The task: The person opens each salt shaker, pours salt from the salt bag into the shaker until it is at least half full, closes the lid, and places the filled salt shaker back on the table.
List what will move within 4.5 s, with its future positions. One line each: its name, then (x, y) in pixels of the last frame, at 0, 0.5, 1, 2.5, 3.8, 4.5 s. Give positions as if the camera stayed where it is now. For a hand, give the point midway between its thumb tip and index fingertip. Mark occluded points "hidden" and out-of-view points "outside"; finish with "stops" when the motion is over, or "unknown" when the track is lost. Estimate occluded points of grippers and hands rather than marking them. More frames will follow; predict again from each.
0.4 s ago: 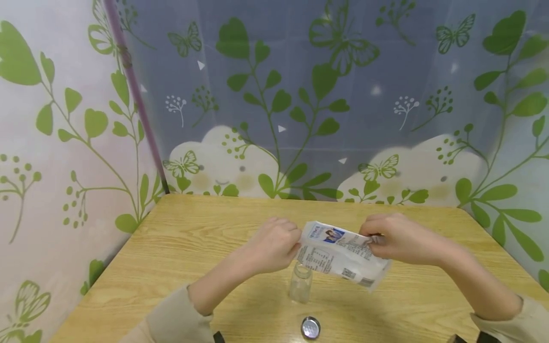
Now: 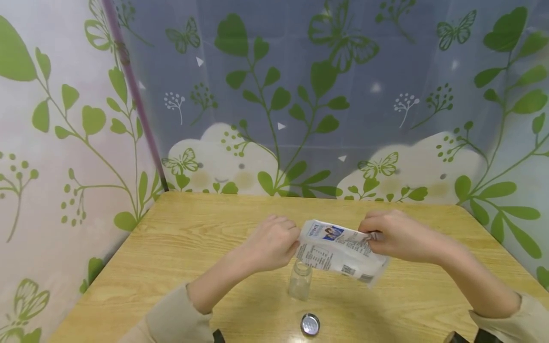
right hand: (362, 239) (360, 237) (358, 237) (356, 234) (351, 231) (349, 230)

